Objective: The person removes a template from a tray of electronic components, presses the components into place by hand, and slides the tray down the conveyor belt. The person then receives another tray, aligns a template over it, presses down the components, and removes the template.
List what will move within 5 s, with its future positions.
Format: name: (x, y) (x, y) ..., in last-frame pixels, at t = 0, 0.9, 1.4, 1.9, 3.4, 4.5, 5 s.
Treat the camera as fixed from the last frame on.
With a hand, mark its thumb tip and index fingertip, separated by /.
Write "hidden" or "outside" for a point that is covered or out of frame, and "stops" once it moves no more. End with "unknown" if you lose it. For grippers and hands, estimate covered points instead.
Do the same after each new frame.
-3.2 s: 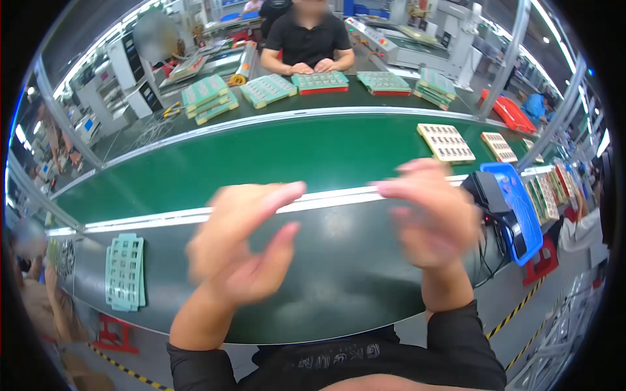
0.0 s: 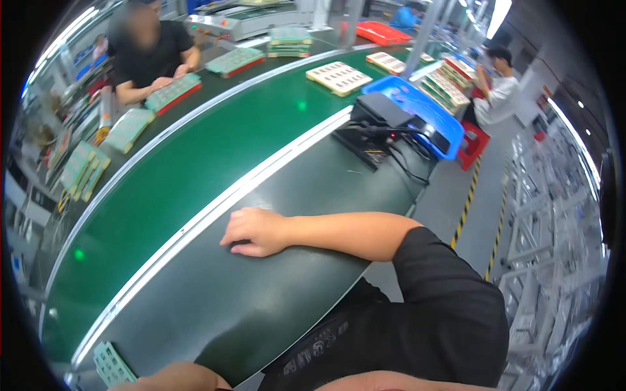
right hand: (237, 251)/(227, 245) (237, 250)/(228, 246) (238, 248)/(229, 244) (246, 249)/(236, 243) (239, 246)/(229, 243) (246, 248)/(234, 244) (247, 241)/(235, 233)

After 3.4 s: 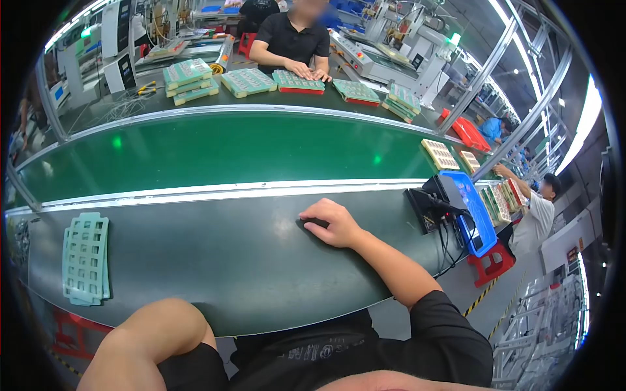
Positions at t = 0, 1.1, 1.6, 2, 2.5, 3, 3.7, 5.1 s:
right hand: (309, 224)/(304, 216) (312, 230)/(305, 221) (320, 224)/(316, 211) (325, 211)/(327, 194) (326, 205)/(334, 184) (326, 213)/(321, 191) (324, 209)/(317, 192) (422, 173)/(374, 151)

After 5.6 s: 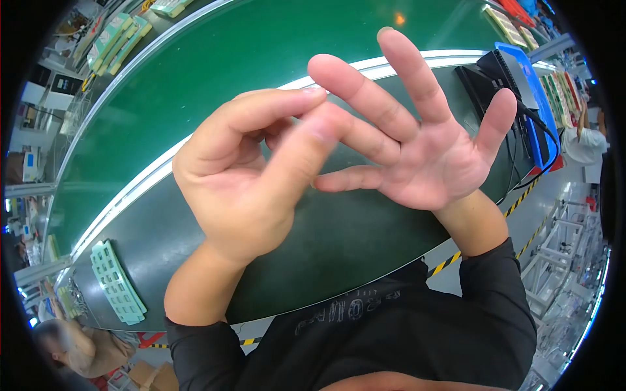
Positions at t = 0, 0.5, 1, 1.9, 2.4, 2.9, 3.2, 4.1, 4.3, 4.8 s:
green slotted template: hidden hidden (262, 16) (321, 110) (297, 159) (297, 160) (302, 171) (301, 155) (298, 156) (280, 157)
cream tray of electronic components: hidden hidden (260, 26) (321, 114) (297, 162) (297, 162) (302, 172) (301, 157) (298, 158) (280, 159)
left hand: (312, 126)/(307, 89) (275, 121)/(303, 74) (311, 139)/(333, 113) (261, 90)/(239, 77) (257, 83)/(263, 78) (200, 127)/(209, 114) (196, 135)/(206, 120) (200, 138)/(211, 127) (199, 141)/(210, 130) (229, 162)/(230, 128)
right hand: (514, 85)/(370, 26) (449, 239)/(391, 82) (356, 229)/(346, 134) (351, 112)/(365, 61) (371, 284)/(356, 213) (366, 101)/(329, 64) (374, 133)/(330, 70) (361, 114)/(346, 90) (364, 111)/(347, 86) (367, 111)/(350, 87)

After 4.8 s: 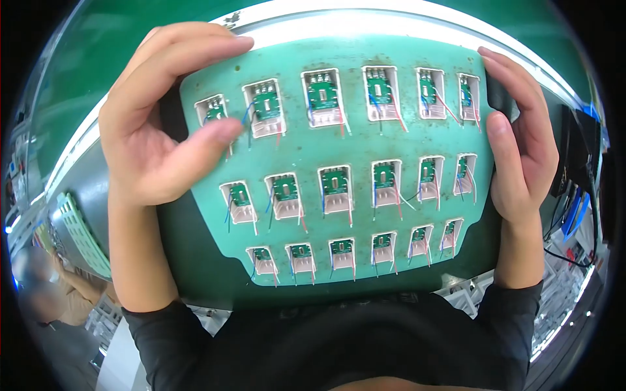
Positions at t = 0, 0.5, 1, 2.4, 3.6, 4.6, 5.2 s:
green slotted template: (347, 166) (332, 167) (340, 166) (350, 175) (372, 180) (362, 197) (365, 199)
cream tray of electronic components: (347, 170) (332, 172) (340, 170) (350, 177) (370, 183) (362, 200) (364, 202)
left hand: (218, 122)/(231, 44) (237, 209)/(258, 89) (110, 136)/(179, 122) (177, 79)/(192, 62) (186, 83)/(192, 82) (200, 84)/(191, 79) (199, 80)/(190, 76)
right hand: (500, 119)/(490, 63) (494, 114)/(486, 61) (494, 109)/(486, 57) (490, 116)/(483, 70) (489, 114)/(494, 78) (494, 113)/(500, 78) (489, 117)/(499, 84)

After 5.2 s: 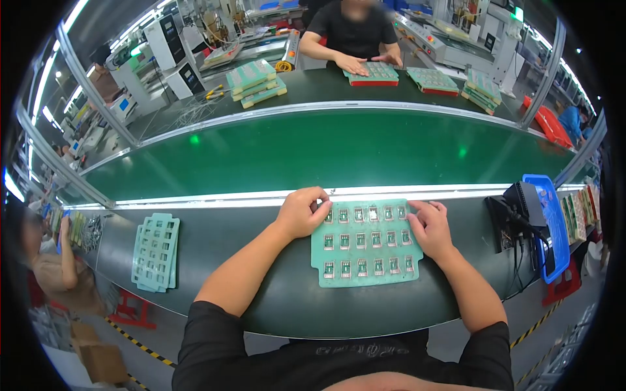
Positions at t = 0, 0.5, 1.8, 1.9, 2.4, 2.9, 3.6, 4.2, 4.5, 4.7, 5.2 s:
left hand: (329, 204)/(325, 202) (328, 205)/(324, 204) (323, 202)/(311, 206) (321, 202)/(308, 207) (312, 194)/(306, 205) (311, 192)/(305, 203) (331, 225)/(337, 211) (317, 210)/(318, 209) (333, 229)/(336, 212) (329, 220)/(329, 215) (313, 202)/(315, 199)
right hand: (411, 218)/(410, 205) (414, 217)/(414, 202) (416, 243)/(424, 244) (417, 246)/(423, 250) (415, 230)/(417, 211) (406, 220)/(409, 205) (398, 232)/(400, 210) (406, 215)/(404, 208) (403, 219)/(410, 217) (404, 217)/(411, 214) (411, 212)/(413, 213)

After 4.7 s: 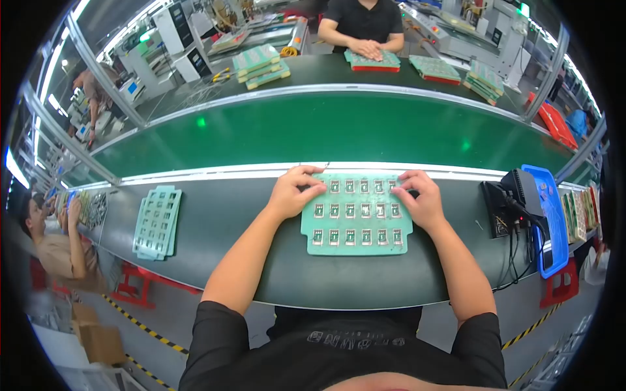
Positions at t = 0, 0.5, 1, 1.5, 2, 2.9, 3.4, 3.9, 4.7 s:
green slotted template: (358, 213) (358, 213) (359, 214) (343, 222) (342, 225) (353, 224) (355, 226) (356, 218) (344, 208)
left hand: (322, 190)/(322, 186) (307, 172)/(309, 170) (316, 184)/(319, 179) (308, 176)/(314, 173) (306, 178)/(308, 178) (300, 168)/(306, 168) (297, 170)/(302, 170) (305, 163)/(303, 165) (283, 191)/(301, 195)
right hand: (395, 190)/(402, 188) (402, 186)/(405, 188) (400, 188)/(405, 188) (401, 198)/(406, 195) (400, 208)/(408, 203) (389, 216)/(389, 205) (407, 196)/(405, 184) (409, 195)/(405, 176) (421, 191)/(414, 162)

